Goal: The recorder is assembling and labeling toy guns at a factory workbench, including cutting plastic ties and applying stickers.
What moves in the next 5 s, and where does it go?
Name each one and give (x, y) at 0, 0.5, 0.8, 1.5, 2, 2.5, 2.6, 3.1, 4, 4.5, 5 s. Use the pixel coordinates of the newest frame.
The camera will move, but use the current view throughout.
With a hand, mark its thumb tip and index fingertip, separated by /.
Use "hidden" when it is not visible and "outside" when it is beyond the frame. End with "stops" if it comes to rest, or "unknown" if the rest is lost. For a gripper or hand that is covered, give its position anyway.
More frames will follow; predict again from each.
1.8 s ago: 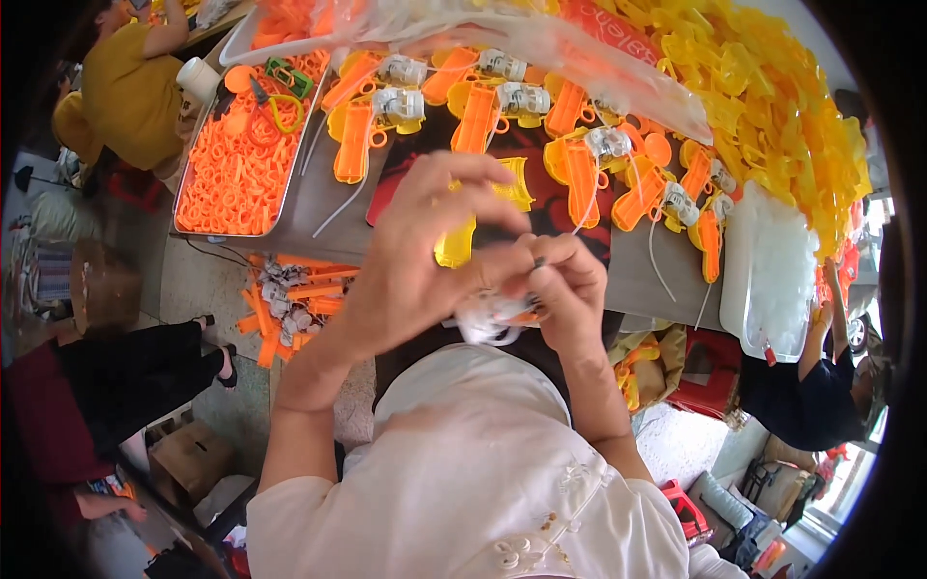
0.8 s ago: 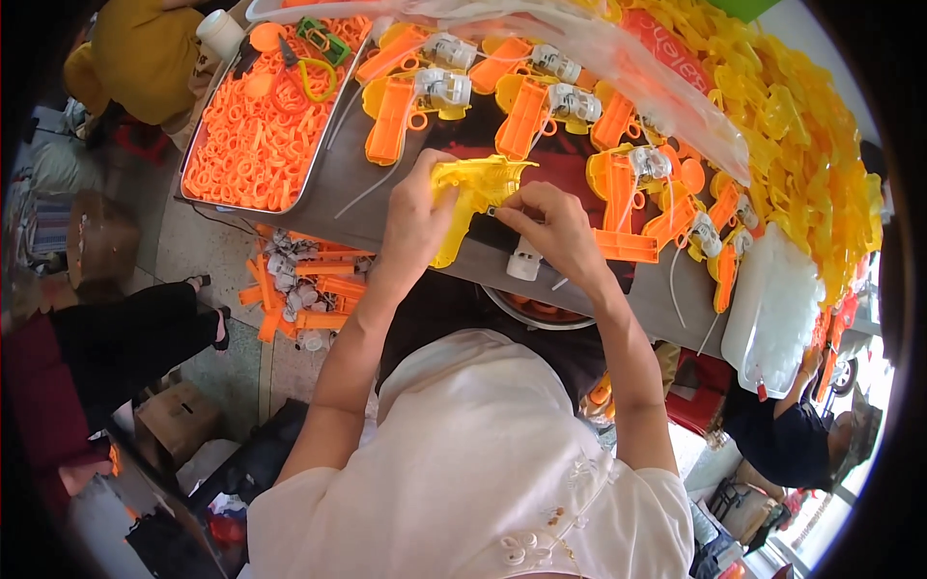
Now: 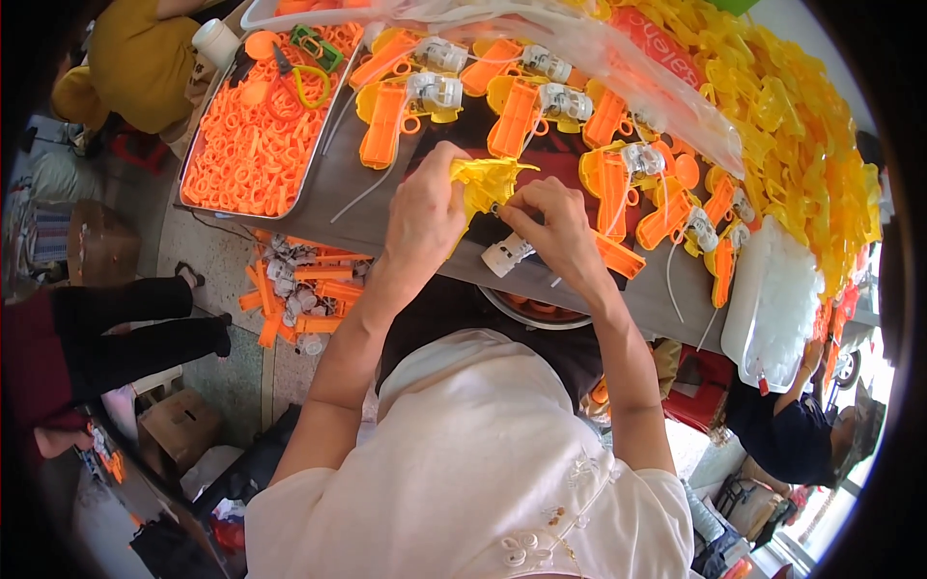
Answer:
yellow toy gun shell half: (485, 182) (489, 184) (491, 181) (454, 204) (468, 182) (473, 188) (480, 187) (481, 186) (481, 196) (475, 194) (455, 183)
white motor mechanism with tube: (505, 255) (505, 255) (507, 257) (498, 251) (482, 242) (482, 242) (482, 242) (489, 242) (501, 243) stops
orange gun handle piece: (618, 256) (618, 256) (618, 256) (618, 256) (570, 239) (595, 230) (605, 229) (484, 200) (451, 223) (456, 218) (457, 213)
left hand: (456, 182)/(459, 161) (461, 180)/(468, 161) (462, 180)/(469, 160) (447, 201)/(443, 173) (465, 202)/(458, 197) (464, 199)/(459, 192) (469, 198)/(465, 185) (407, 174)/(430, 168) (443, 243)/(439, 193) (447, 222)/(443, 185) (448, 224)/(446, 187)
right hand: (505, 214)/(516, 212) (513, 214)/(522, 211) (512, 215)/(522, 212) (485, 215)/(496, 212) (564, 242)/(574, 218) (591, 247)/(602, 213) (598, 238)/(608, 204) (448, 274)/(421, 263) (500, 236)/(531, 231) (491, 207)/(498, 193) (491, 196)/(496, 189)

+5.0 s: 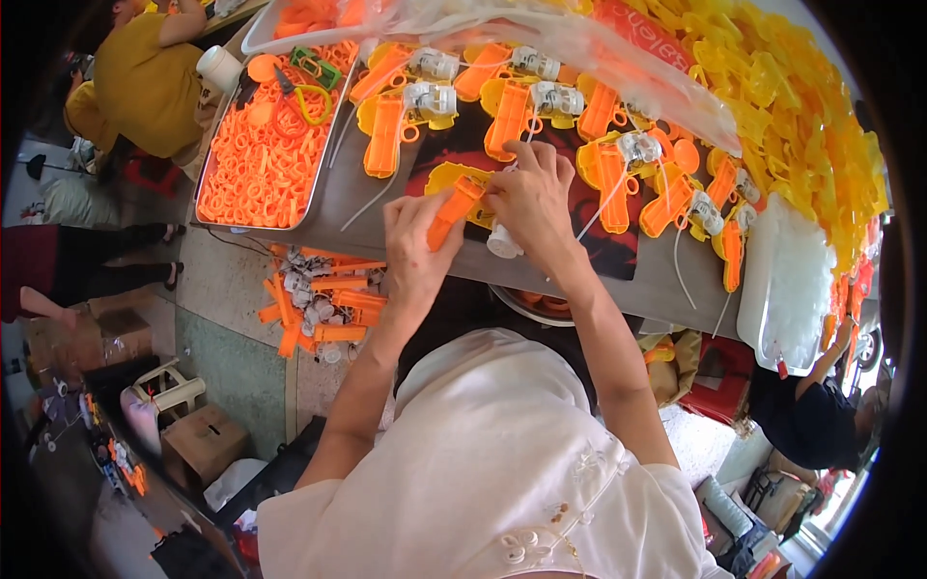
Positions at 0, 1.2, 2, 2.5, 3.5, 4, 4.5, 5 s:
yellow toy gun shell half: (456, 185) (452, 185) (469, 188) (502, 214) (465, 210) (485, 225) (485, 225) (495, 211)
white motor mechanism with tube: (505, 239) (506, 245) (505, 240) (541, 252) (498, 197) (470, 197) (468, 185) (469, 177)
orange gun handle piece: (453, 210) (458, 213) (457, 205) (477, 219) (434, 208) (424, 240) (425, 250) (427, 251)
left hand: (453, 226)/(448, 190) (460, 226)/(455, 191) (459, 219)/(457, 207) (475, 237)/(471, 212) (454, 212)/(451, 183) (462, 213)/(474, 166) (468, 200)/(473, 163) (469, 200)/(476, 161)
right hand: (493, 196)/(497, 189) (493, 194)/(478, 176) (500, 207)/(493, 191) (550, 268)/(537, 231) (522, 164)/(513, 198) (517, 191)/(524, 177) (481, 310)/(482, 300) (478, 216)/(483, 199)

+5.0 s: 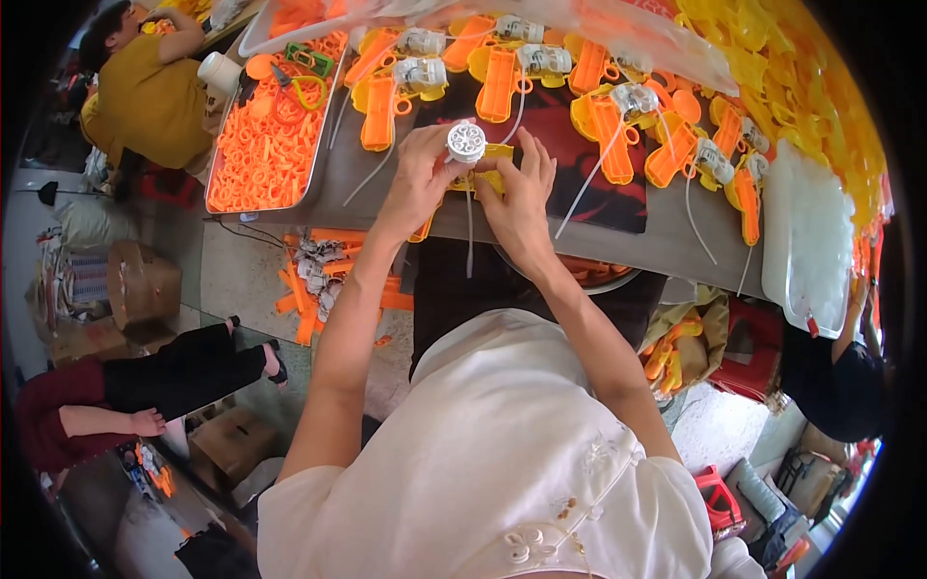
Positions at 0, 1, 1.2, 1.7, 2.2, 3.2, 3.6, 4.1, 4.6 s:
yellow toy gun shell half: (490, 168) (492, 163) (509, 155) (510, 155) (495, 165) (482, 152) (524, 175) (535, 175) (541, 172)
white motor mechanism with tube: (465, 142) (463, 146) (487, 143) (505, 137) (516, 145) (519, 167) (526, 166) stops
orange gun handle piece: (427, 217) (428, 211) (444, 204) (449, 200) (436, 213) (486, 183) (489, 170) (474, 183) (480, 178)
left hand: (467, 164)/(469, 125) (466, 164)/(463, 120) (473, 159)/(480, 119) (486, 159)/(503, 119) (494, 164)/(513, 123) (497, 209)/(511, 186) (499, 190)/(518, 168) (479, 206)/(505, 171) unknown
right hand: (480, 181)/(483, 164) (492, 205)/(504, 127) (504, 196)/(516, 116) (511, 189)/(526, 112) (505, 192)/(527, 116) (526, 189)/(528, 163) (527, 191)/(530, 162) (585, 167)/(596, 128) (687, 99)/(691, 99)

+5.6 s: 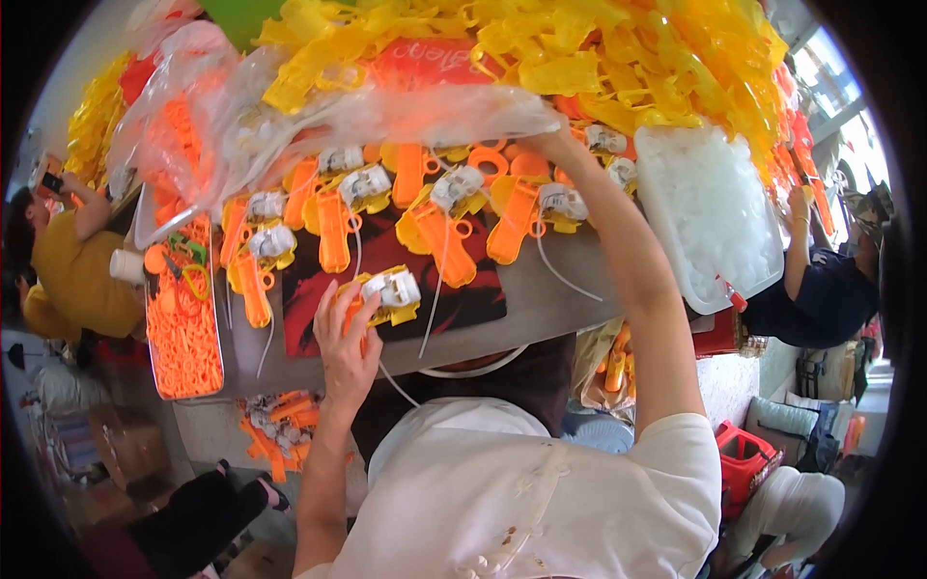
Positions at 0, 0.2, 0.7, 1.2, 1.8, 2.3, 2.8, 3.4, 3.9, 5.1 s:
yellow toy gun shell half: (384, 307) (383, 297) (376, 297) (370, 303) (357, 289) (366, 300) (322, 374) (318, 303) (301, 301) (301, 301)
white motor mechanism with tube: (391, 289) (387, 279) (390, 279) (387, 285) (387, 285) (383, 287) (334, 358) (336, 288) (331, 294) (331, 294)
orange gun handle piece: (352, 311) (352, 299) (355, 302) (351, 306) (353, 305) (350, 308) (313, 393) (298, 295) (287, 319) (287, 319)
small orange ring trigger: hidden hidden (478, 290) (465, 303) (372, 318) (371, 332) (331, 402) (315, 323) (308, 327) (308, 327)
red and yellow scissors: (183, 278) (183, 278) (183, 278) (183, 278) (183, 278) (183, 278) (183, 278) (183, 278) (183, 278) (590, 385)
left hand: (369, 329)/(377, 296) (369, 317)/(376, 282) (373, 317)/(355, 310) (361, 307)/(350, 304) (372, 301)/(351, 295) (385, 311)/(337, 283) (340, 408)/(306, 356) (341, 328)/(308, 273) (196, 281)/(191, 286) (569, 350)/(565, 344)
right hand: (509, 126)/(512, 112) (536, 116)/(540, 103) (485, 303)/(485, 291) (473, 319)/(476, 310) (392, 331)/(381, 318) (407, 334)/(390, 317) (370, 286)/(346, 281) (396, 300)/(379, 290) (408, 312)/(399, 305) (581, 382)/(566, 359)

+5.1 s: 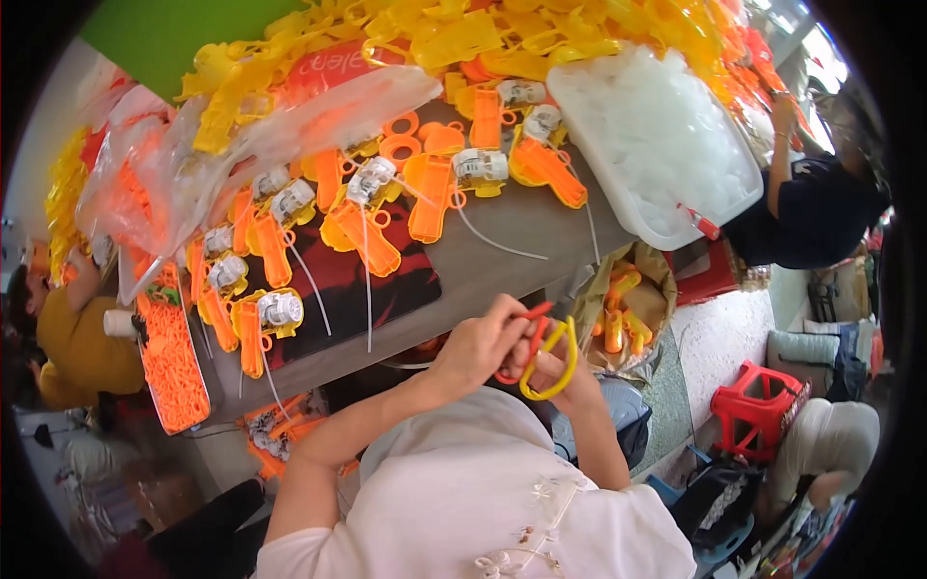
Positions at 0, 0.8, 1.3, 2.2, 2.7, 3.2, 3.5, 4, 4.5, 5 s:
red and yellow scissors: (539, 355) (542, 317) (518, 318) (458, 334) (442, 335) (432, 360) (446, 345) (457, 335) (448, 323) (367, 276)
left hand: (519, 320)/(516, 315) (386, 227)/(395, 215) (347, 209)/(359, 201) (434, 264)/(426, 265) (428, 265)/(424, 262) (388, 298)/(374, 293) (404, 287)/(393, 281) (383, 223)/(357, 229) (335, 207)/(333, 209) (340, 219)/(336, 221)
right hand: (536, 353)/(520, 330) (544, 331)/(531, 323) (538, 323)/(497, 333) (468, 319)/(444, 350) (461, 317)/(442, 347) (443, 347)/(433, 374) (453, 332)/(445, 358) (463, 321)/(453, 346) (457, 315)/(446, 343) (381, 252)/(378, 298)

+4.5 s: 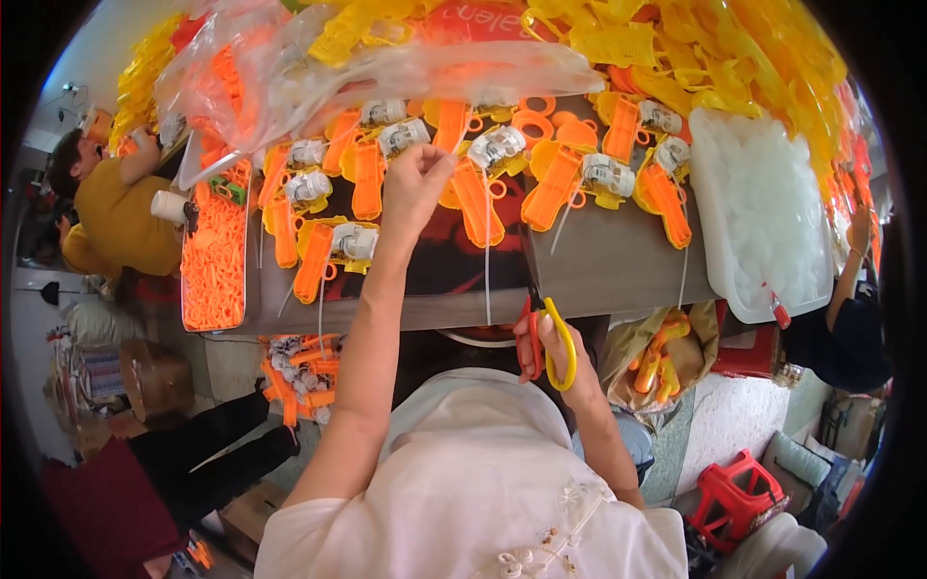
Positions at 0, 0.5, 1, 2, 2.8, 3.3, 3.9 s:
red and yellow scissors: (543, 318) (488, 243) (482, 230) (531, 327) (535, 326) (485, 319) (421, 294)
bunch of clear tube offcuts: hidden hidden hidden (493, 264) (499, 260) (413, 231) (379, 228)
left hand: (450, 158)/(446, 160) (451, 172)/(444, 172) (458, 173)/(449, 174) (498, 264)/(492, 258) (495, 260)/(493, 254) (422, 240)/(404, 237) (384, 229)/(374, 231)
right hand: (545, 312)/(517, 333) (493, 222)/(467, 264) (478, 205)/(463, 249) (531, 313)/(512, 348) (539, 309)/(522, 344) (486, 304)/(471, 337) (418, 273)/(406, 316)

